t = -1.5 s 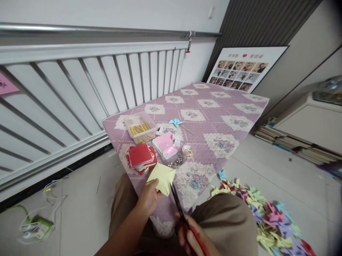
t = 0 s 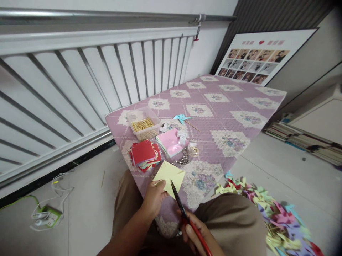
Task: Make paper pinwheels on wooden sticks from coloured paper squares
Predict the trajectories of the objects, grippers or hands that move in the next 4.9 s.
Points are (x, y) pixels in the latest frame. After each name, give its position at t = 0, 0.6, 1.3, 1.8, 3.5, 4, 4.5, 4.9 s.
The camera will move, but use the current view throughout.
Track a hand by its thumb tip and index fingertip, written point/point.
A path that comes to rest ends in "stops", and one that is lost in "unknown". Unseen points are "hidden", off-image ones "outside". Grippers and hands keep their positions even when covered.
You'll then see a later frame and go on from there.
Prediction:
yellow paper square: (169, 178) (169, 177) (168, 177) (168, 177) (179, 206) (182, 193) (174, 184) (166, 172)
red-handled scissors: (185, 216) (185, 218) (185, 217) (185, 216) (201, 204) (206, 200) (206, 206) (185, 221)
left hand: (168, 179)/(172, 180) (165, 178)/(170, 178) (165, 178)/(169, 179) (165, 178)/(169, 178) (165, 191)/(167, 189) (178, 202)/(182, 195) (169, 183)/(169, 179) (163, 174)/(162, 170)
right hand: (186, 225)/(177, 214) (184, 226)/(176, 214) (183, 226)/(175, 213) (182, 226)/(174, 214) (189, 203)/(190, 188) (192, 195)/(195, 186) (198, 206)/(195, 190) (190, 234)/(179, 215)

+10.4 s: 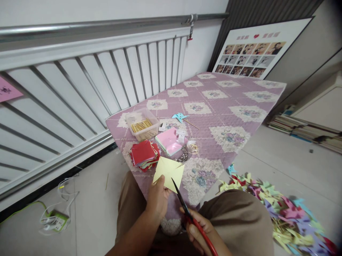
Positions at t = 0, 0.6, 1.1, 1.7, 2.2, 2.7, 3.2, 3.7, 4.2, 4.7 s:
yellow paper square: (169, 173) (169, 174) (169, 176) (166, 178) (171, 182) (170, 180) (167, 178) (166, 180) (165, 179) (164, 178)
red-handled scissors: (188, 214) (188, 214) (207, 208) (231, 201) (217, 161) (206, 164) (203, 165) stops
left hand: (165, 174)/(167, 172) (165, 175)/(167, 172) (167, 177)/(167, 174) (164, 179)/(163, 174) (169, 182)/(171, 182) (166, 180)/(169, 179) (162, 178)/(165, 175) (162, 178)/(166, 173) (165, 180)/(166, 173) (166, 180)/(168, 176)

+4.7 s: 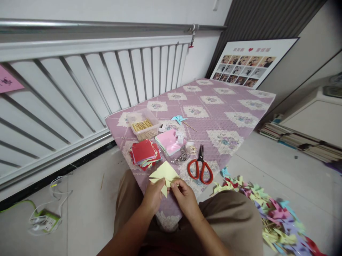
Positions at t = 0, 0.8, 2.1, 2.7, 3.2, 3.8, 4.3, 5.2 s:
yellow paper square: (165, 176) (166, 176) (174, 186) (175, 185) (176, 175) (174, 175) (174, 175) (168, 173)
left hand: (167, 177)/(168, 174) (170, 180)/(170, 176) (171, 189)/(173, 186) (171, 189)/(173, 188) (172, 183)/(170, 182) (176, 178)/(175, 174) (176, 178)/(175, 176) (169, 173)/(169, 171)
right hand: (172, 183)/(172, 189) (173, 181)/(174, 187) (176, 184)/(171, 182) (173, 186)/(170, 181) (176, 176)/(175, 175) (174, 176)/(173, 174) (175, 176)/(174, 172) (179, 190)/(178, 180)

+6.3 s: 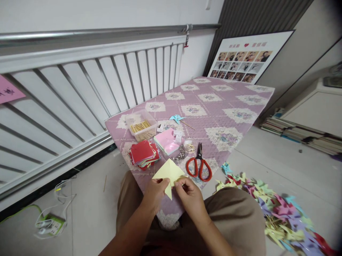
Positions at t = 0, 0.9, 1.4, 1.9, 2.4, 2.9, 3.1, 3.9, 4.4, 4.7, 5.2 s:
yellow paper square: (169, 174) (170, 175) (169, 175) (175, 183) (177, 184) (179, 176) (178, 175) (170, 173) (169, 173) (170, 174) (172, 174)
left hand: (170, 179)/(169, 183) (171, 179)/(170, 185) (169, 179)/(171, 181) (171, 186)/(169, 191) (172, 186)/(172, 188) (166, 180)/(166, 177) (175, 182)/(174, 178) (169, 172)/(169, 171) (169, 171)/(168, 170) (170, 173)/(169, 171) (172, 175)/(170, 174)
right hand: (176, 182)/(178, 189) (176, 183)/(179, 190) (182, 180)/(186, 178) (174, 183)/(172, 180) (173, 184)/(172, 181) (178, 176)/(177, 174) (176, 177)/(175, 173) (179, 178)/(179, 175) (178, 188)/(172, 180) (178, 186)/(176, 181) (178, 182)/(178, 187)

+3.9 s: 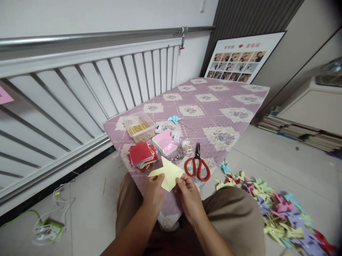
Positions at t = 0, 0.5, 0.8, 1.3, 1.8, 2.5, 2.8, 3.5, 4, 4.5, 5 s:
yellow paper square: (168, 174) (167, 174) (168, 175) (170, 174) (171, 176) (172, 177) (171, 175) (169, 182) (170, 186) (174, 185) (175, 185)
left hand: (167, 173)/(167, 171) (167, 172)/(166, 171) (168, 173)/(167, 172) (170, 176)/(168, 175) (172, 178)/(170, 176) (173, 178)/(171, 180) (170, 177)/(168, 180) (163, 176)/(164, 174) (166, 184)/(167, 188) (169, 184)/(167, 188) (170, 184)/(171, 187)
right hand: (177, 178)/(177, 175) (176, 189)/(170, 181) (176, 186)/(174, 182) (176, 182)/(176, 188) (176, 182)/(178, 189) (176, 182)/(179, 190) (176, 184)/(176, 187) (186, 191)/(175, 187) (182, 191)/(180, 195) (178, 185)/(181, 194) (177, 183)/(183, 191)

